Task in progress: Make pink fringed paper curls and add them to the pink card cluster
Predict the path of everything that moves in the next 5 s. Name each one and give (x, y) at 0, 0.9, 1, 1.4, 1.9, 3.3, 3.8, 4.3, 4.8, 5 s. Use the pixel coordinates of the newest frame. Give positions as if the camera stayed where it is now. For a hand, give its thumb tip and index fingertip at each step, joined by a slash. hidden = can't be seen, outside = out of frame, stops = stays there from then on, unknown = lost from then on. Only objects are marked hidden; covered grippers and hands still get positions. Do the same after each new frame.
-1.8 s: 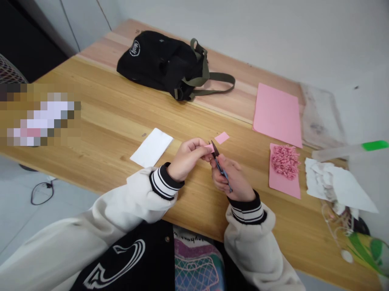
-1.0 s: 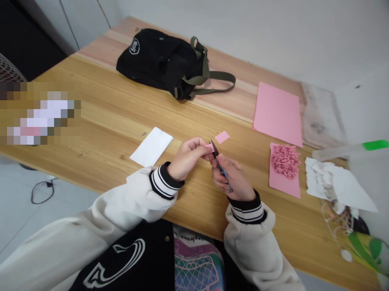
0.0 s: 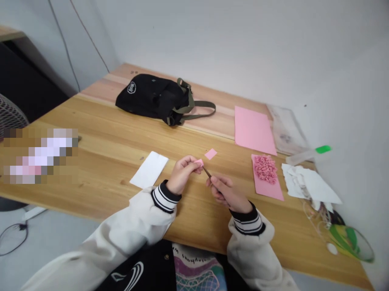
small blue-handled scissors: (210, 178) (247, 185) (247, 185) (247, 185) hidden hidden hidden hidden hidden hidden
small fringed pink paper piece: (199, 163) (238, 155) (243, 153) (236, 143) (227, 142) (230, 154) (229, 154) (229, 155) (231, 151) (231, 150)
left hand: (203, 162)/(200, 166) (233, 157)/(246, 158) (231, 156)/(248, 160) (217, 146)/(238, 128) (231, 148)/(232, 163) (227, 159)/(232, 172) (229, 160)/(231, 173) (228, 161)/(229, 172) (236, 163)/(242, 171) (232, 162)/(248, 164)
right hand: (211, 176)/(210, 186) (255, 151)/(234, 167) (251, 149)/(239, 165) (246, 144)/(241, 156) (234, 148)/(230, 156) (246, 147)/(234, 163) (245, 150)/(233, 163) (244, 150)/(233, 166) (246, 148)/(236, 163) (243, 150)/(235, 158)

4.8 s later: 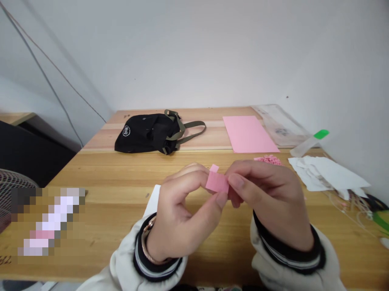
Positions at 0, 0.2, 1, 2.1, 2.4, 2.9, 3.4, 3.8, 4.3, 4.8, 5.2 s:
left hand: (224, 193)/(232, 201) (222, 191)/(235, 192) (220, 192)/(234, 192) (221, 191)/(234, 191) (222, 189)/(231, 187) (220, 189)/(228, 183) (218, 184)/(224, 184) (220, 186)/(223, 188) (218, 183)/(223, 188) (219, 183)/(222, 190) (222, 184)/(222, 192)
right hand: (228, 176)/(225, 193) (228, 178)/(223, 187) (230, 177)/(222, 189) (228, 178)/(222, 188) (225, 182)/(223, 183) (223, 182)/(221, 180) (222, 187)/(220, 184) (216, 193)/(224, 189) (216, 202)/(218, 187) (230, 176)/(224, 186) (229, 178)/(223, 185)

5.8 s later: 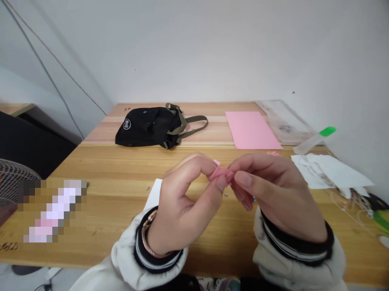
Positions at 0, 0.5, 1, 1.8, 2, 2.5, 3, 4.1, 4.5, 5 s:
small fringed pink paper piece: (222, 175) (222, 175) (224, 175) (223, 175) (224, 175) (224, 176) (225, 176) (225, 177) (226, 177) (230, 178)
left hand: (227, 179)/(226, 187) (227, 180)/(227, 187) (229, 181)/(228, 187) (231, 181)/(229, 188) (231, 185)/(231, 188) (230, 186)/(234, 188) (230, 185)/(232, 184) (227, 185)/(230, 188) (228, 186)/(231, 186) (230, 187)/(234, 187)
right hand: (233, 173)/(227, 179) (234, 172)/(229, 181) (237, 169)/(231, 179) (233, 173)/(229, 181) (233, 173)/(229, 179) (233, 176)/(230, 179) (239, 171)/(231, 178) (235, 173)/(229, 179) (234, 175)/(230, 178) (238, 180)/(233, 179)

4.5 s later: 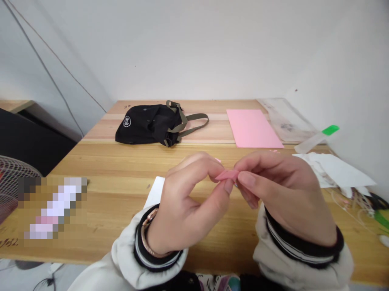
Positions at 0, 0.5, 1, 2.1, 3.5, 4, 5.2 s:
small fringed pink paper piece: (228, 175) (232, 177) (235, 179) stops
left hand: (230, 184)/(234, 185) (232, 185)/(236, 185) (236, 185)/(243, 190) (236, 185)/(243, 189) (235, 185)/(240, 188) (236, 186)/(244, 190) (237, 185)/(244, 190)
right hand: (237, 173)/(232, 177) (241, 178)/(236, 178) (239, 184)/(236, 181) (240, 182)/(235, 181) (237, 185)/(236, 181) (247, 172)/(240, 177) (241, 180)/(236, 179)

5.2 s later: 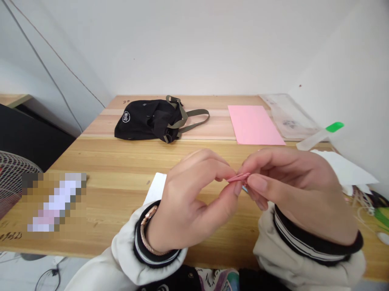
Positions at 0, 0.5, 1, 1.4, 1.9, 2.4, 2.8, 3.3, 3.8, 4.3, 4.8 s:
small fringed pink paper piece: (239, 177) (239, 178) (239, 178) (240, 180) (238, 177) (238, 177) (239, 177) (239, 178) (242, 182) (243, 179) (247, 178)
right hand: (243, 178)/(237, 177) (243, 175)/(239, 178) (246, 175)/(240, 176) (245, 177)/(239, 177) (243, 178)/(239, 177) (241, 177)/(239, 179) (242, 177)/(238, 179) (246, 178)/(239, 177) (242, 189)/(243, 187) (245, 178)/(242, 181) (246, 175)/(245, 181)

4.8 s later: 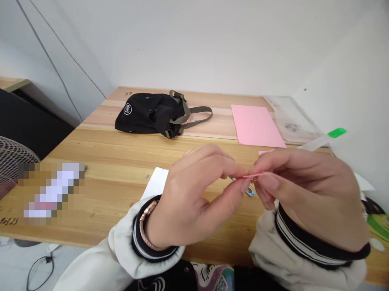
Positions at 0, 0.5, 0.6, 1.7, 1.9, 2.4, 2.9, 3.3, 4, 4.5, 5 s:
small fringed pink paper piece: (254, 175) (258, 177) (258, 177) (254, 178) (246, 175) (240, 185) (242, 187) (249, 195) (252, 200) (254, 206) (256, 207)
left hand: (247, 180)/(254, 184) (247, 180)/(259, 185) (247, 181)/(259, 186) (248, 183)/(255, 186) (245, 182)/(249, 186) (239, 190)/(239, 200) (247, 189)/(240, 201) (254, 201)/(242, 211) (252, 204)/(245, 217) (253, 209)/(245, 224) (254, 209)/(247, 224)
right hand: (253, 172)/(252, 178) (251, 178)/(254, 180) (250, 178)/(254, 180) (250, 187)/(252, 182) (259, 177)/(249, 179) (252, 190)/(246, 191) (246, 196)/(241, 192) (245, 209)/(242, 201) (247, 208)/(245, 205) (253, 210)/(252, 212) (251, 210)/(254, 214)

